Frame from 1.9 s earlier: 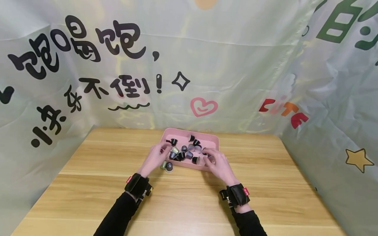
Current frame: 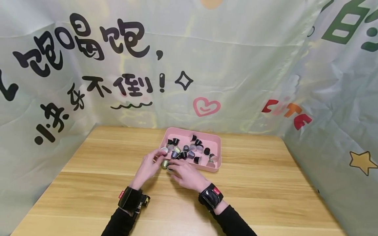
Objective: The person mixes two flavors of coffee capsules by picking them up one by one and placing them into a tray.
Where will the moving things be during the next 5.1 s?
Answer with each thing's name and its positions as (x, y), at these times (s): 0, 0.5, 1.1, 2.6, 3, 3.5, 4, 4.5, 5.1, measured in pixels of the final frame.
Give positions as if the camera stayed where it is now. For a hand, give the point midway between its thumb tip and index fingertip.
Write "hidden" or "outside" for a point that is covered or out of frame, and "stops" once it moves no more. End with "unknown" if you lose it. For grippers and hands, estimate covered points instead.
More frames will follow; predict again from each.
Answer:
dark gray coffee capsule: (170, 169) (171, 169) (178, 177) (188, 161) (194, 150) (207, 137) (211, 142) (210, 145) (213, 145)
right hand: (172, 174) (172, 173) (179, 181) (187, 164) (194, 153) (206, 140) (212, 144) (215, 148) (211, 141)

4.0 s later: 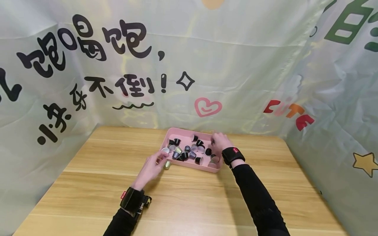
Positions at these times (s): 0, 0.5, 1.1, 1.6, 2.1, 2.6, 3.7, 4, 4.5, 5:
light green coffee capsule: (168, 165) (168, 165) (168, 165) (168, 165) (167, 165) (167, 167) (167, 167) (167, 167) (165, 170) (164, 173)
left hand: (170, 160) (170, 160) (170, 163) (172, 167) (173, 169) (172, 170) (171, 173) (173, 170) (172, 175) (170, 178)

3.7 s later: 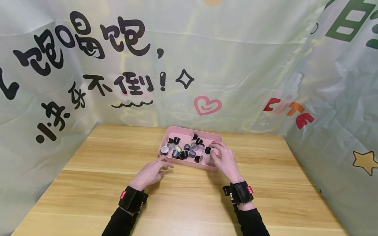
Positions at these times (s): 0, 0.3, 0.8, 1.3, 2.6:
light green coffee capsule: (166, 166) (166, 166) (165, 169) (164, 172) (170, 153)
left hand: (170, 171) (172, 168) (171, 173) (169, 176) (177, 156)

